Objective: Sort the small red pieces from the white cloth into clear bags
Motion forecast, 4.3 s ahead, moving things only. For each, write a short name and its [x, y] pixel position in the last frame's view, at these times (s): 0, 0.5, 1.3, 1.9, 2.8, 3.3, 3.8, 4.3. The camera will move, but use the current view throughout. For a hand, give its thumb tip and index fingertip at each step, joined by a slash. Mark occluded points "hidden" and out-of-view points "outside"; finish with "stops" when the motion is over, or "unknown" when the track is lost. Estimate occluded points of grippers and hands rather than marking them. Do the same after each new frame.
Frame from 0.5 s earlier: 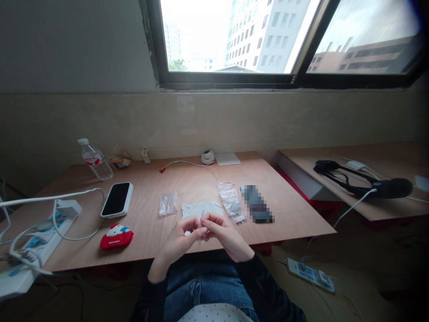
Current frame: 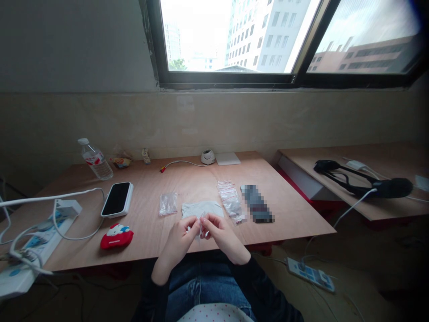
small clear zip bag: [202, 227] [196, 222] [201, 218] [205, 218] [205, 220] [208, 218] [220, 218] [214, 222]
left hand: [201, 221]/[199, 235] [192, 215]/[192, 222] [195, 222]/[199, 216] [196, 221]/[204, 217] [199, 222]/[206, 218] [199, 223]/[203, 217] [200, 226]/[202, 219] [200, 230]/[201, 220]
right hand: [200, 217]/[203, 230] [201, 217]/[204, 230] [201, 220]/[202, 229] [209, 213]/[200, 218] [208, 215]/[199, 215] [214, 212]/[207, 213] [218, 215]/[223, 211] [213, 226]/[215, 216]

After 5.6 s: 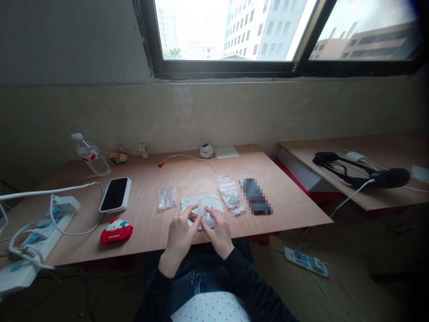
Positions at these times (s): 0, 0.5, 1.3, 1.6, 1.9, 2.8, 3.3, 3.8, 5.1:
small clear zip bag: [206, 216] [206, 217] [198, 222] [201, 223] [203, 228] [201, 222] [199, 202] [199, 202] [198, 198]
left hand: [201, 216]/[199, 208] [198, 212]/[197, 204] [192, 208]/[191, 216] [196, 211]/[194, 217] [197, 212]/[197, 225] [197, 211]/[193, 227] [198, 214]/[194, 230] [199, 215]/[193, 230] [202, 216]/[200, 222]
right hand: [204, 220]/[204, 209] [203, 218]/[198, 217] [204, 213]/[199, 226] [209, 207]/[204, 220] [206, 211]/[203, 222] [206, 212]/[208, 223] [207, 215]/[211, 229] [208, 213]/[217, 226] [205, 214]/[205, 219]

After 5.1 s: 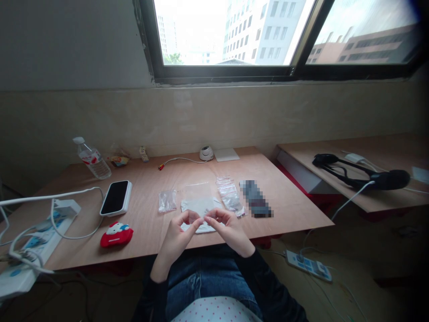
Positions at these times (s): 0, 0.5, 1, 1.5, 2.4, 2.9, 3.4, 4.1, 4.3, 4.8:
small clear zip bag: [198, 201] [197, 201] [199, 200] [197, 202] [167, 200] hidden hidden hidden hidden hidden
left hand: [202, 219]/[200, 225] [201, 219]/[201, 225] [197, 216]/[200, 223] [194, 216]/[196, 222] [159, 206]/[156, 206] [176, 193]/[172, 187] stops
right hand: [206, 217]/[205, 222] [204, 218]/[203, 223] [204, 217]/[204, 221] [195, 216]/[206, 227] [169, 205]/[175, 210] [179, 211]/[185, 216] unknown

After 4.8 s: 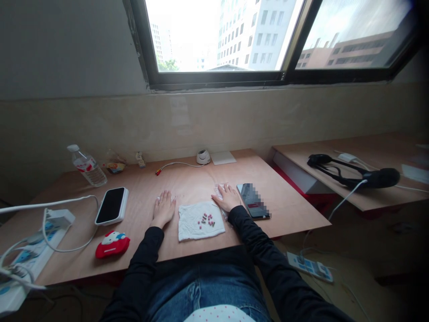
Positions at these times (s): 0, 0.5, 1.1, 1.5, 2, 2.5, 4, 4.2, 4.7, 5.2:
small clear zip bag: hidden hidden [231, 215] [230, 215] [230, 215] [230, 215] [233, 221] [229, 215] [203, 229] [201, 238]
right hand: [213, 196]/[219, 186] [216, 201]/[222, 191] [236, 207]/[229, 204] [236, 213]/[228, 206] [236, 213]/[227, 207] [235, 213]/[227, 206] [236, 213]/[239, 216] [231, 210]/[233, 213] [208, 221]/[204, 224] [207, 222]/[205, 228]

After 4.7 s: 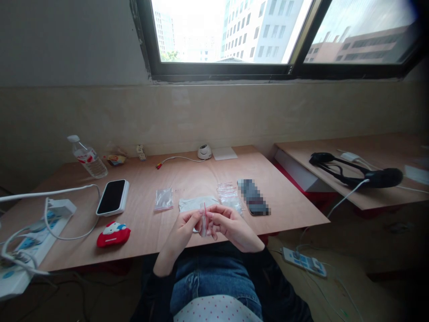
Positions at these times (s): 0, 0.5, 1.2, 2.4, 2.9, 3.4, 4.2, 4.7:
small clear zip bag: [204, 222] [201, 230] [207, 229] [205, 227] [204, 222] [201, 217] [204, 212] [205, 215]
left hand: [204, 210]/[201, 230] [205, 212]/[200, 228] [208, 221]/[204, 232] [205, 221]/[208, 235] [204, 221]/[205, 226] [197, 215]/[197, 219] [195, 215]/[198, 214] [195, 218]/[199, 222]
right hand: [209, 214]/[204, 217] [208, 215]/[205, 221] [207, 217]/[207, 223] [203, 219]/[205, 229] [204, 218]/[205, 230] [205, 220]/[206, 235] [211, 205]/[201, 212] [212, 206]/[199, 211]

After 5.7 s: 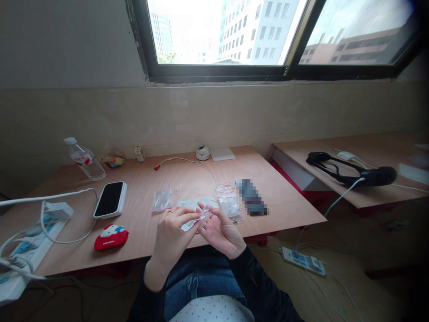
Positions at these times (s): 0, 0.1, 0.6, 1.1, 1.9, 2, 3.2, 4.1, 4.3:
small clear zip bag: [203, 216] [204, 216] [206, 215] [211, 213] [213, 216] [213, 217] [216, 219] [208, 219] [207, 215]
left hand: [197, 221]/[201, 221] [198, 222]/[202, 220] [198, 222]/[205, 215] [195, 216]/[195, 209] [200, 227]/[199, 212] [200, 227]/[200, 213] [197, 231]/[198, 220] [197, 228]/[196, 221] [192, 219]/[188, 214]
right hand: [208, 208]/[202, 203] [209, 208]/[202, 204] [213, 203]/[201, 204] [216, 203]/[211, 203] [217, 209]/[221, 208] [217, 209]/[223, 209] [208, 219]/[222, 210] [216, 216]/[218, 208] [215, 215]/[217, 210]

